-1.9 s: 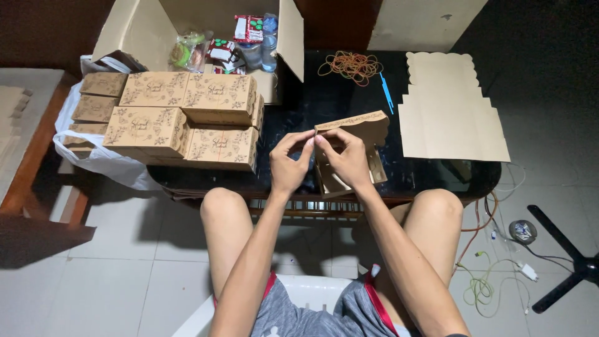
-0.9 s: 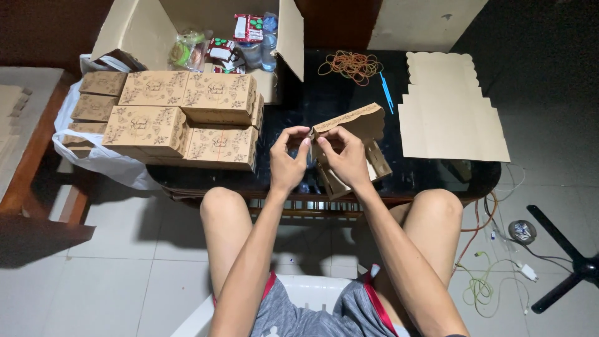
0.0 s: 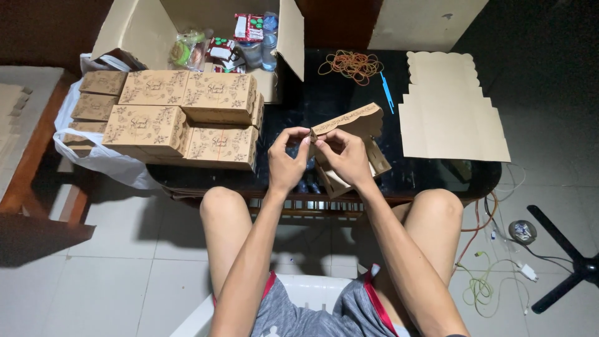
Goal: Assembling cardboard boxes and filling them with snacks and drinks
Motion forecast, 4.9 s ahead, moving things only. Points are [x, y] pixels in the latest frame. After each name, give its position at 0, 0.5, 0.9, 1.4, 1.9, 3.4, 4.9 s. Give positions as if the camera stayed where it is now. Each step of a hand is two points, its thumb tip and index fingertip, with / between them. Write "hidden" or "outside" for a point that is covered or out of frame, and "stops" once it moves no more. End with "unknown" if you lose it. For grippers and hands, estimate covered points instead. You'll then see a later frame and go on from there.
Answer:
floral kraft snack box: [352, 149] [351, 146] [350, 143] [351, 142] [345, 148] [316, 149] [304, 144]
sealed plastic water cup: [270, 53] [270, 53] [270, 53] [270, 53] [270, 53] [270, 53] [247, 57]
left hand: [309, 138]/[310, 130] [310, 139]/[310, 129] [313, 140]/[312, 131] [320, 144]/[315, 130] [319, 143]/[312, 131] [290, 155]/[289, 135] [291, 140]/[280, 121]
right hand: [317, 143]/[316, 139] [319, 139]/[315, 135] [321, 140]/[314, 136] [320, 140]/[316, 141] [358, 138]/[375, 127] [334, 145]/[334, 129] [248, 67]/[250, 35]

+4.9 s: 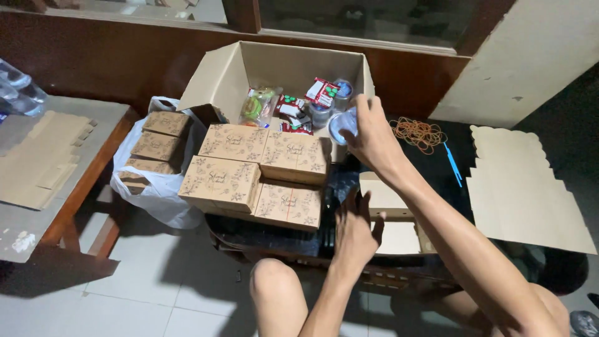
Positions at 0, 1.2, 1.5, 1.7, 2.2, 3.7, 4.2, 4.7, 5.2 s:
floral kraft snack box: [397, 221] [382, 206] [376, 208] [371, 208] [389, 203] [402, 210] [395, 211] [393, 201] [393, 201]
sealed plastic water cup: [343, 127] [403, 229] [396, 227] [400, 229] [417, 226] hidden [413, 230] stops
red snack packet: [322, 92] [322, 92] [322, 92] [322, 92] [322, 92] [325, 88] [329, 102] [389, 215] [384, 222]
left hand: [383, 214]/[368, 192] [413, 219]/[394, 225] [403, 213]/[385, 220] [407, 218]/[385, 222] [416, 231]/[411, 219] [376, 238]/[368, 225] [374, 235]/[368, 225] [390, 216]/[376, 194] [387, 220]/[368, 190]
right hand: [342, 136]/[352, 109] [406, 233]/[427, 209] [407, 228]/[416, 217] [409, 224]/[411, 218] [408, 234]/[432, 206] [316, 111]/[316, 86] [342, 125]/[332, 106] [400, 218]/[398, 209] [398, 218]/[398, 224]

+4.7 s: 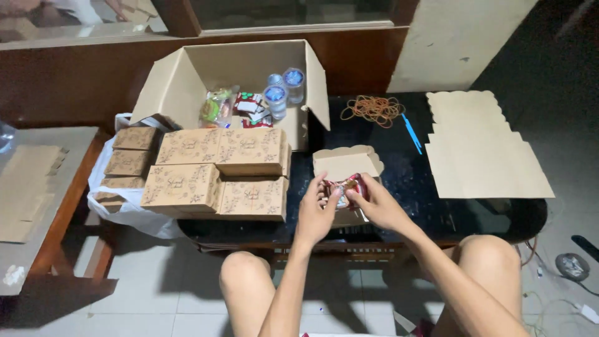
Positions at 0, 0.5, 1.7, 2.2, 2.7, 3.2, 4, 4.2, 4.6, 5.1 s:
floral kraft snack box: [348, 178] [348, 178] [350, 181] [358, 188] [370, 180] [362, 173] [348, 179] stops
red snack packet: [342, 191] [339, 199] [338, 209] [346, 214] [346, 214] hidden hidden hidden hidden hidden
brown and white snack packet: [249, 104] [249, 104] [249, 104] [249, 104] [242, 98] [243, 98] [339, 201] [344, 197] [341, 191] [341, 201]
left hand: [337, 192]/[324, 173] [335, 196]/[315, 170] [336, 212]/[335, 199] [332, 216]/[327, 207] [316, 244]/[325, 234] [339, 217]/[335, 219] [336, 199]/[338, 186] [343, 202]/[331, 177] [335, 189]/[323, 165] [342, 207]/[339, 198]
right hand: [348, 192]/[347, 184] [348, 192]/[351, 199] [345, 214]/[346, 207] [284, 137]/[280, 132] [246, 114]/[253, 95] [247, 97]/[254, 90] [345, 189]/[333, 179] [347, 180]/[349, 164] [342, 191]/[339, 185] [349, 208]/[353, 196]

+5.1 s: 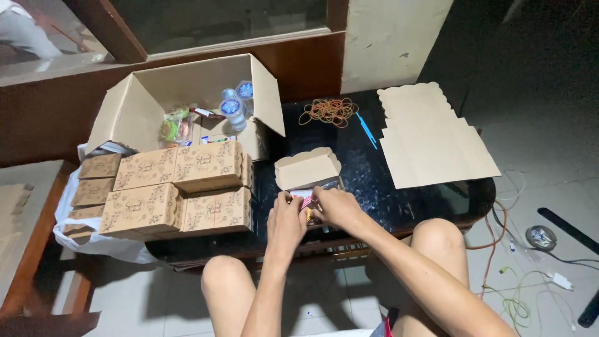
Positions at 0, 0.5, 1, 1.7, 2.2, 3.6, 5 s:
floral kraft snack box: [310, 183] [312, 187] [313, 188] [311, 189] [310, 184] [313, 200] [301, 190]
blue straw: hidden hidden [367, 129] [350, 136] hidden hidden hidden
left hand: [306, 211]/[302, 203] [310, 212]/[308, 206] [305, 216]/[306, 209] [302, 212]/[304, 206] [298, 209]/[299, 205] [288, 221]/[289, 192] [300, 222]/[289, 186]
right hand: [314, 211]/[317, 199] [321, 183]/[321, 183] [378, 148]/[382, 147] [363, 149]/[368, 151] [323, 212]/[327, 208] [337, 197]/[327, 181] [318, 217]/[310, 169]

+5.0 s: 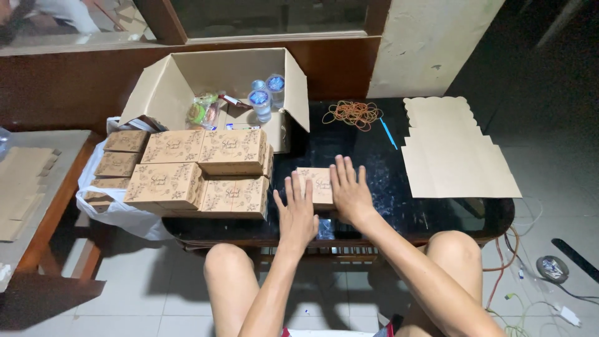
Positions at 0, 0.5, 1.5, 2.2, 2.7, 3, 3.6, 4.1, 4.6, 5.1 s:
floral kraft snack box: [320, 187] [326, 186] [325, 186] [325, 186] [325, 183] [327, 185] [327, 185] [327, 185] [322, 185] [327, 173]
tan rubber band: hidden hidden hidden hidden [337, 151] [328, 192] [344, 186] [368, 186] [350, 185] [337, 186]
left hand: [316, 219]/[310, 181] [326, 222]/[320, 181] [328, 220]/[319, 180] [329, 219]/[319, 179] [338, 208]/[324, 176] [330, 197]/[330, 188] [339, 191]/[339, 186] [378, 234]/[371, 212] [351, 226]/[350, 202] [339, 211]/[338, 197]
right hand: [333, 216]/[332, 168] [360, 152]/[361, 139] [356, 122]/[355, 117] [359, 120]/[358, 118] [341, 144]/[341, 146] [329, 194]/[324, 194] [343, 187]/[341, 179] [375, 150]/[367, 155] [348, 164]/[344, 174] [344, 157]/[344, 180]

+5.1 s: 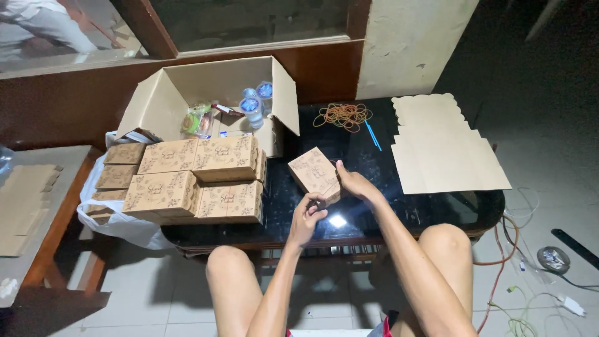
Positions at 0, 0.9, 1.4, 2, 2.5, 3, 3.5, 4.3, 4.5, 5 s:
floral kraft snack box: [314, 175] [315, 174] [312, 177] [318, 187] [312, 188] [307, 182] [301, 187] [297, 192] [297, 194] [267, 198]
tan rubber band: [326, 187] [322, 192] [316, 190] [321, 193] [313, 190] [309, 187] [303, 190] [297, 191] [298, 191] [271, 192]
left hand: [329, 212]/[327, 198] [303, 194]/[302, 192] [297, 181]/[297, 194] [311, 198]/[291, 177] [323, 204]/[286, 179] [324, 207]/[282, 180] [312, 207]/[271, 173] [294, 203]/[270, 196] [292, 207]/[270, 196] [261, 212]/[236, 196]
right hand: [330, 159]/[333, 182] [325, 161]/[330, 185] [316, 174]/[325, 193] [311, 164]/[322, 192] [317, 174]/[323, 198] [317, 183]/[328, 181] [306, 203]/[320, 183] [296, 200]/[318, 178] [307, 197]/[320, 181] [288, 200]/[290, 185]

